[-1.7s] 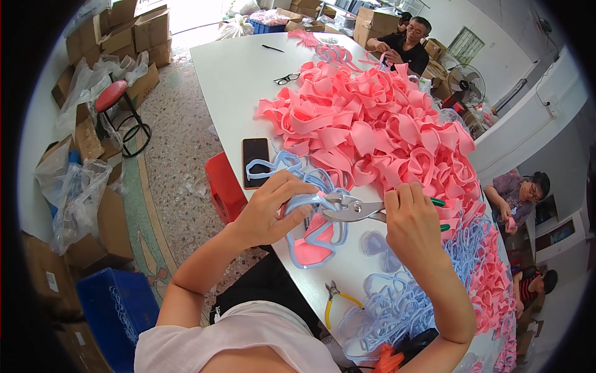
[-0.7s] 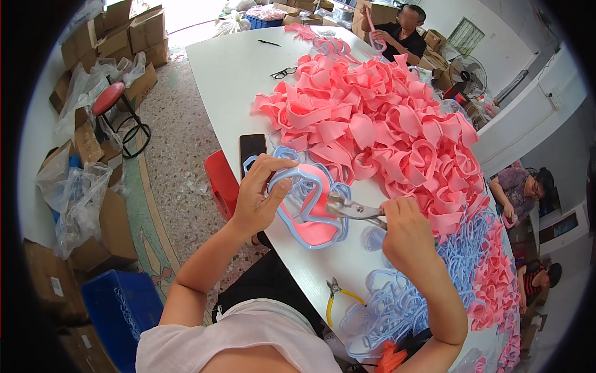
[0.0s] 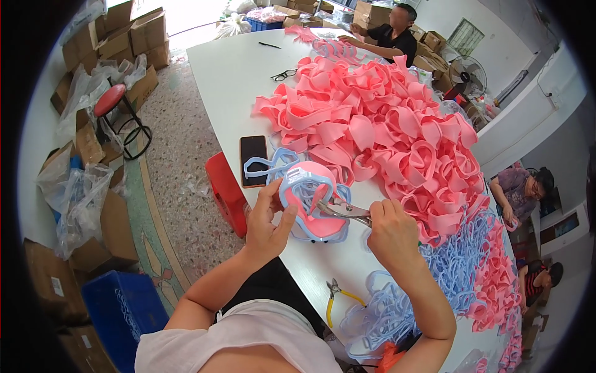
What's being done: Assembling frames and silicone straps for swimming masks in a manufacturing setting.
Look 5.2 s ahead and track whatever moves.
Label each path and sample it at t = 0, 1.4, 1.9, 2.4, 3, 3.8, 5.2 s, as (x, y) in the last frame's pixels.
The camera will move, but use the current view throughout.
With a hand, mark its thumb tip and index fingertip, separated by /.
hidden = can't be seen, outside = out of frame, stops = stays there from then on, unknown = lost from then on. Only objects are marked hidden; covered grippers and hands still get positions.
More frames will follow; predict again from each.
assembled pink and blue swimming mask: (312, 201) (311, 231) (317, 230) (322, 202) (321, 199) (329, 202) hidden
green-handled metal pliers: (359, 214) (361, 280) (361, 280) (361, 280) (361, 280) (361, 280) (334, 260)
left hand: (293, 206)/(282, 179) (309, 204)/(318, 191) (326, 216)/(333, 201) (329, 230)/(323, 221) (326, 228)/(323, 222) (329, 240)/(331, 225) unknown
right hand: (377, 221)/(377, 218) (350, 234)/(340, 229) (344, 226)/(345, 214) (344, 226)/(360, 214) (347, 226)/(361, 214) (349, 231)/(366, 221) (353, 279)/(356, 263)

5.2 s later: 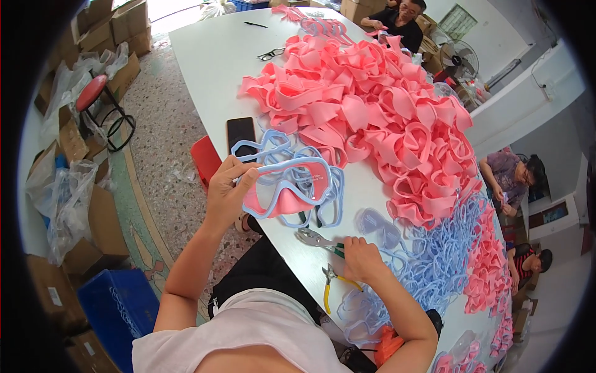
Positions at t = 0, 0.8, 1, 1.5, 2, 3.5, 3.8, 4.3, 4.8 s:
assembled pink and blue swimming mask: hidden (270, 184) (275, 190) (273, 191) (276, 201) (280, 193) (282, 194) (295, 163) (308, 164)
green-handled metal pliers: (329, 244) (358, 237) (353, 234) (348, 233) (342, 231) (349, 231) (347, 228) (314, 239) (308, 231)
right hand: (348, 264)/(351, 247) (360, 275)/(348, 257) (359, 270)/(346, 247) (364, 266)/(352, 250) (361, 261)/(354, 248) (353, 250)/(359, 249) (355, 248)/(365, 248) (321, 264)/(320, 251) (309, 254)/(316, 250)

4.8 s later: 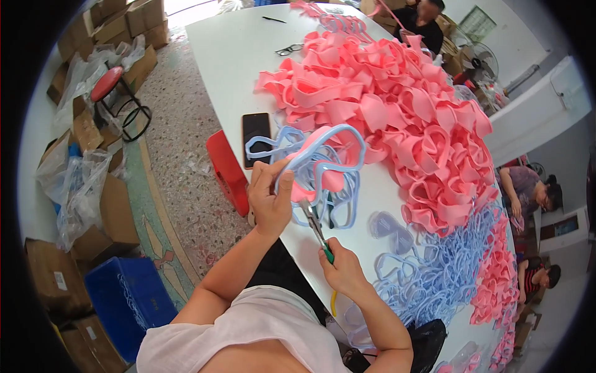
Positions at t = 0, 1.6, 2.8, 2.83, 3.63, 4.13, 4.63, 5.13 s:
assembled pink and blue swimming mask: (321, 164) (493, 287) hidden hidden hidden hidden hidden hidden
green-handled metal pliers: (319, 233) (366, 248) stops
light blue mask frame: hidden hidden (333, 214) (330, 213) (344, 242) (325, 254) (324, 252) (325, 257)
pink silicone mask skirt: hidden hidden hidden hidden (350, 240) (326, 253) (325, 250) (325, 256)
left hand: (291, 170)/(287, 160) (304, 188)/(303, 161) (318, 189)/(323, 184) (314, 187)/(320, 186) (309, 198)/(326, 203) (319, 222)/(322, 229) (316, 250)/(310, 212) (302, 242)/(303, 233)
right hand: (318, 256)/(326, 252) (486, 285)/(483, 287) (389, 188)/(398, 176) (402, 176)/(414, 165) (378, 213)/(374, 208) (342, 227)/(342, 219) (347, 262)/(356, 256) (349, 267)/(354, 259)

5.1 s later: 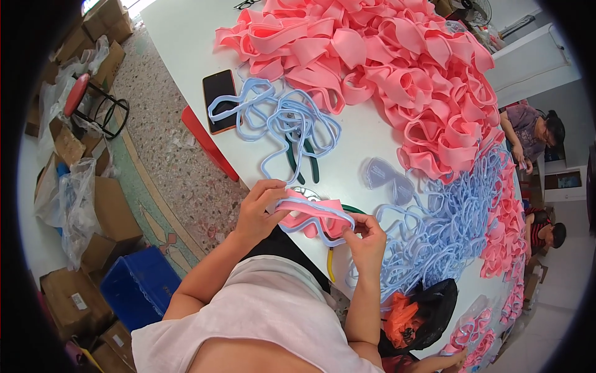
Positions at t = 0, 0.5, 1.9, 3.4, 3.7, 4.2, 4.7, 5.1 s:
light blue mask frame: (314, 219) (316, 211) (322, 211) (324, 217) (329, 215) (334, 219) stops
pink silicone mask skirt: (314, 217) (314, 214) (322, 213) (325, 220) (329, 219) (335, 221) stops
left hand: (287, 205)/(284, 196) (283, 196)/(293, 184) (282, 196)/(296, 193) (285, 200)/(298, 197) (286, 200)/(300, 196) (294, 209)/(311, 200) (296, 205)/(309, 203) (300, 203)/(312, 202)
right hand: (343, 227)/(348, 217) (338, 218)/(351, 203) (365, 218)/(355, 200) (325, 256)/(316, 209) (301, 238)/(323, 201) (313, 227)/(327, 212) (313, 256)/(325, 209) (306, 235)/(324, 206)

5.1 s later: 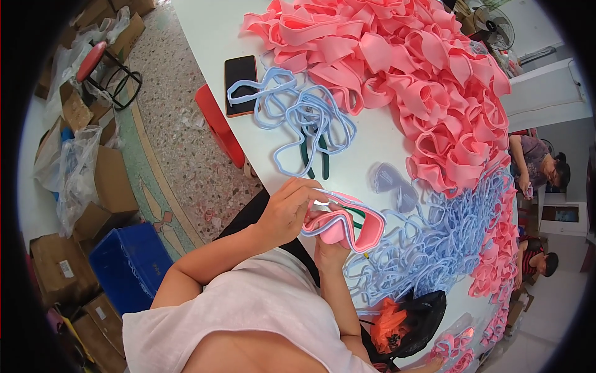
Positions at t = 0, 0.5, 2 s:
light blue mask frame: (342, 220) (335, 211) (326, 213)
pink silicone mask skirt: (342, 223) (335, 215) (323, 215)
left hand: (309, 197)/(321, 197) (299, 193)/(313, 192) (307, 229)/(318, 177)
right hand: (309, 230)/(330, 203) (315, 245)/(338, 199) (361, 207)/(361, 196)

